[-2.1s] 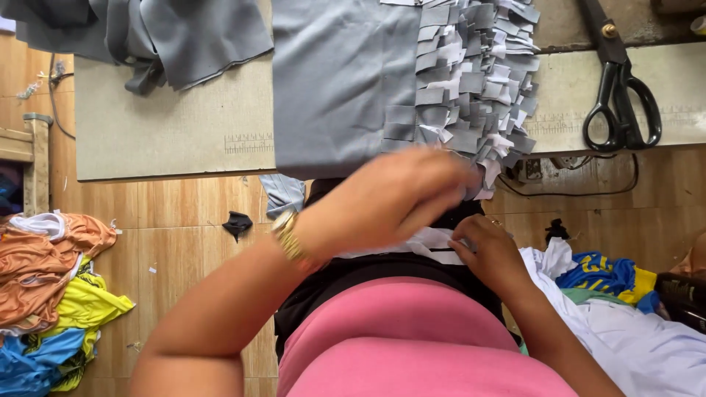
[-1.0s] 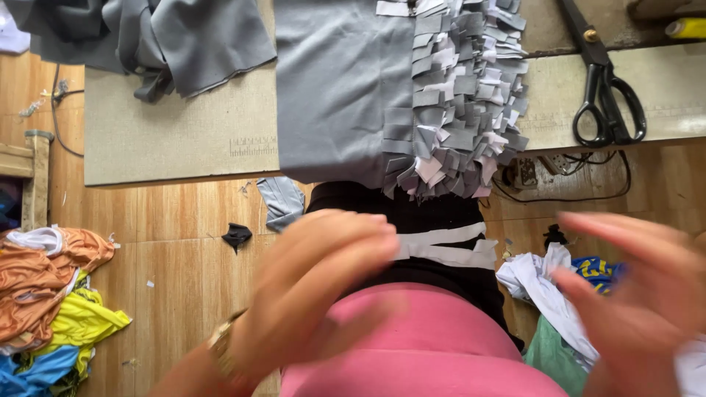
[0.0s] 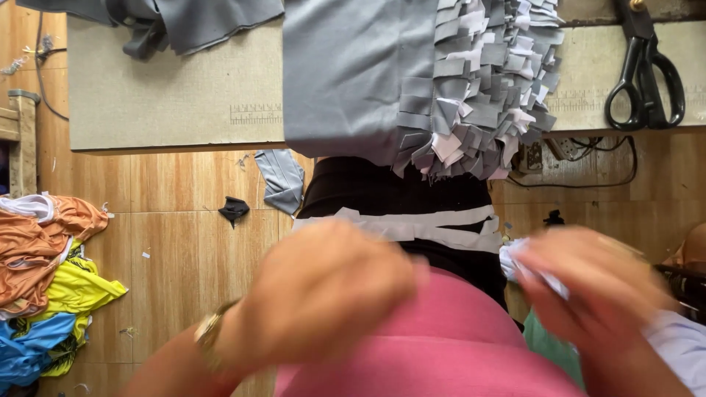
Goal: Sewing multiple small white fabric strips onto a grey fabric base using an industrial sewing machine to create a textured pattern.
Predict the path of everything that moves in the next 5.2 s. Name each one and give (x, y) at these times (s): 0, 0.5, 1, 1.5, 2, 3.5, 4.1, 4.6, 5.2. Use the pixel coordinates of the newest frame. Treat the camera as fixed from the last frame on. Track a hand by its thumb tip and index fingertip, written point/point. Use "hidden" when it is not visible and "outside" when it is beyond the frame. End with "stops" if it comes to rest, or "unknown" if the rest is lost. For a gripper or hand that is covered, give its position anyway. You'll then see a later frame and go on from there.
long white fabric strip: hidden (403, 222) (408, 258) (202, 25) outside outside stops
grey fabric base with grey and white fringe: (417, 61) (417, 61) (417, 61) (417, 61) (417, 61) (417, 61) (424, 40) (425, 34) (421, 32)
left hand: (399, 268)/(417, 249) (386, 223)/(384, 220) (411, 265)/(405, 265) (202, 26)/(168, 46) outside outside (419, 5)/outside outside outside
right hand: (498, 253)/(501, 243) (475, 227)/(476, 223) (477, 269)/(469, 248) (470, 63)/(452, 78) outside (441, 19)/(441, 1) (443, 19)/outside (444, 17)/outside (447, 21)/outside

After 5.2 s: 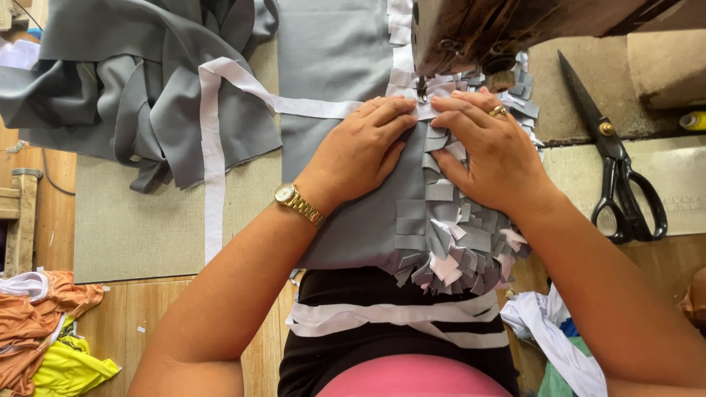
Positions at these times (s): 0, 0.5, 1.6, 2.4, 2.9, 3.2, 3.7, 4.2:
black tailor's scissors: (611, 148) (611, 148) (603, 154) (449, 183) (444, 182) (566, 233) (610, 149) (608, 152)
long white fabric strip: (239, 76) (241, 78) (228, 74) (231, 81) (215, 82) (214, 84) (218, 101) (211, 123)
left hand: (407, 139)/(418, 120) (406, 135)/(417, 115) (367, 102)/(361, 97) (350, 84)/(359, 72) (342, 92)/(358, 75) (348, 102)/(366, 104) (332, 173)/(344, 174) (344, 193)/(339, 158)
right hand: (438, 152)/(436, 127) (437, 145)/(435, 122) (589, 219)/(612, 199) (512, 196)/(476, 223) (481, 207)/(475, 232) (582, 285)/(587, 268) (601, 205)/(628, 186) (440, 301)/(468, 276)

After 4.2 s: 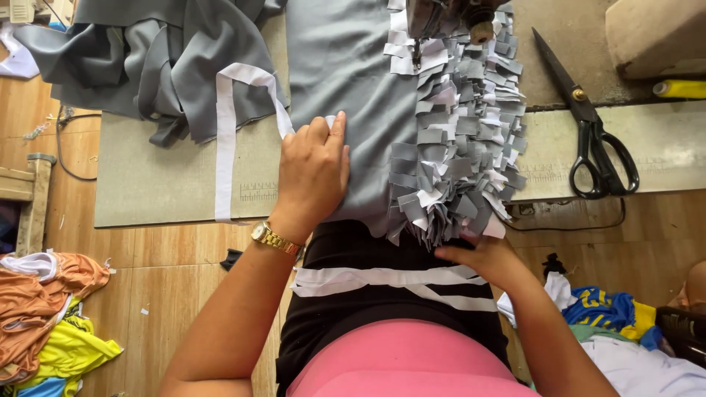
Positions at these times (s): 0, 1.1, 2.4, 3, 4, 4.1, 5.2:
long white fabric strip: (227, 74) (228, 73) (227, 71) (228, 62) (262, 86) stops
left hand: (344, 147)/(341, 114) (340, 148)/(345, 112) (338, 151)/(343, 114) (353, 102)/(372, 84) (390, 77)/(390, 62) (393, 77)/(390, 59) (413, 117)/(419, 75)
right hand: (432, 255)/(461, 239) (365, 148)/(389, 99) (415, 142)/(434, 87) (365, 115)/(361, 122) (438, 71)/(451, 75) (442, 72)/(449, 76) (423, 122)/(426, 68)

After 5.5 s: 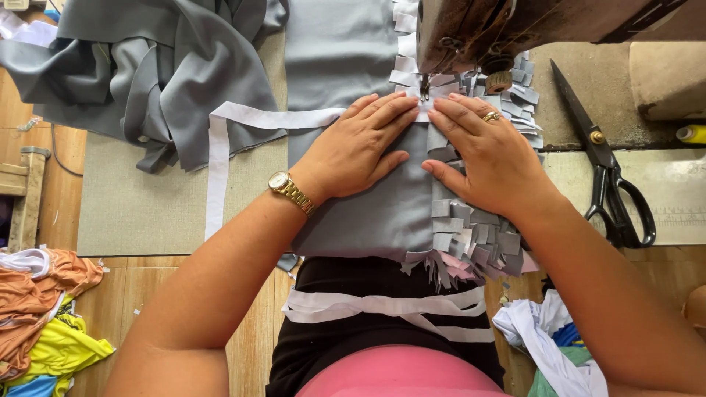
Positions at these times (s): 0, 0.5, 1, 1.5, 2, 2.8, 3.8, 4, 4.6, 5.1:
black tailor's scissors: (602, 156) (602, 156) (602, 156) (602, 156) (602, 156) (602, 156) (460, 219) (447, 186) (439, 183) (600, 197)
long white fabric strip: (252, 117) (251, 117) (249, 116) (252, 116) (249, 116) (240, 113) (236, 115) (235, 116) (225, 115) (229, 115)
left hand: (409, 155)/(419, 108) (406, 150)/(419, 111) (405, 150)/(419, 108) (406, 141)/(419, 100) (403, 133)/(405, 92) (352, 108)/(359, 83) (331, 100)/(349, 99) (333, 102)/(350, 102) (331, 106)/(354, 94) (342, 109)/(341, 105)
right hand: (425, 163)/(431, 111) (427, 163)/(435, 108) (427, 161)/(436, 106) (428, 151)/(436, 98) (430, 156)/(445, 90) (535, 192)/(546, 149) (532, 248)/(483, 276) (500, 202)/(468, 234) (463, 204)/(459, 231) (583, 237)/(603, 239)

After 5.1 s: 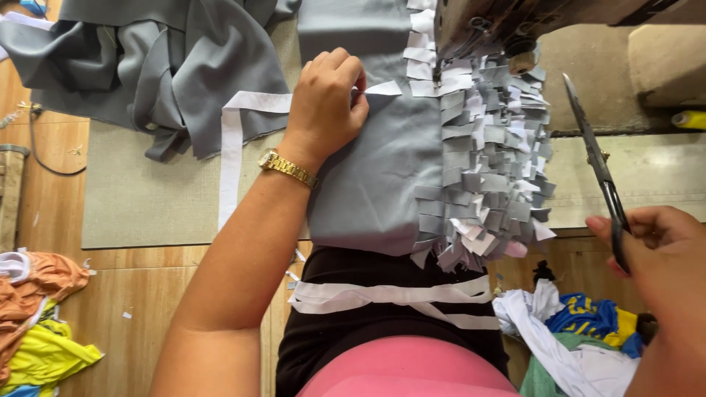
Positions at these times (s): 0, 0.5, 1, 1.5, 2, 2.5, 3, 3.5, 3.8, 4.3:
black tailor's scissors: (604, 180) (603, 149) (610, 144) stops
long white fabric strip: (243, 100) (263, 115) (263, 159) (259, 72) (311, 90) (295, 108) stops
left hand: (356, 95)/(356, 91) (385, 103)/(407, 104) (422, 126)/(446, 126) (260, 63)/(244, 54) (298, 76)/(303, 53) (420, 111)/(417, 113) (421, 115)/(437, 96) (418, 127)/(440, 99) (416, 132)/(435, 100) (417, 131)/(435, 102)
right hand: (590, 217)/(608, 219) (596, 208)/(619, 183) (443, 135)/(434, 130) (482, 90)/(482, 80) (454, 92)/(470, 91) (453, 89)/(466, 92) (468, 93)/(478, 102) (450, 129)/(445, 103) stops

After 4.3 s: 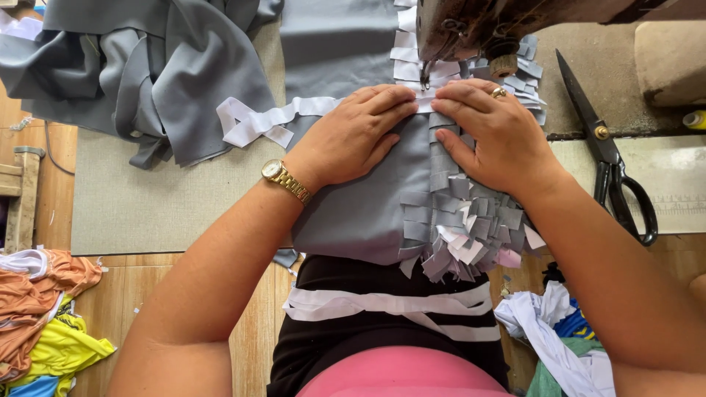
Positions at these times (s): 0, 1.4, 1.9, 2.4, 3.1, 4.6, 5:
black tailor's scissors: (607, 151) (607, 151) (607, 151) (607, 151) (542, 210) (622, 221) (639, 153)
long white fabric strip: (276, 115) (278, 112) (278, 112) (272, 114) (261, 119) (255, 121) (255, 121)
left hand: (400, 137)/(418, 106) (399, 124)/(419, 91) (399, 118)/(418, 85) (373, 80)/(374, 56) (355, 76)/(362, 61) (368, 94)/(389, 82) (390, 107)/(389, 69)
right hand: (438, 131)/(433, 104) (441, 124)/(438, 88) (440, 114)/(435, 81) (551, 148)/(550, 101) (592, 301)/(562, 272) (629, 267)/(638, 251) (617, 200)/(647, 194)

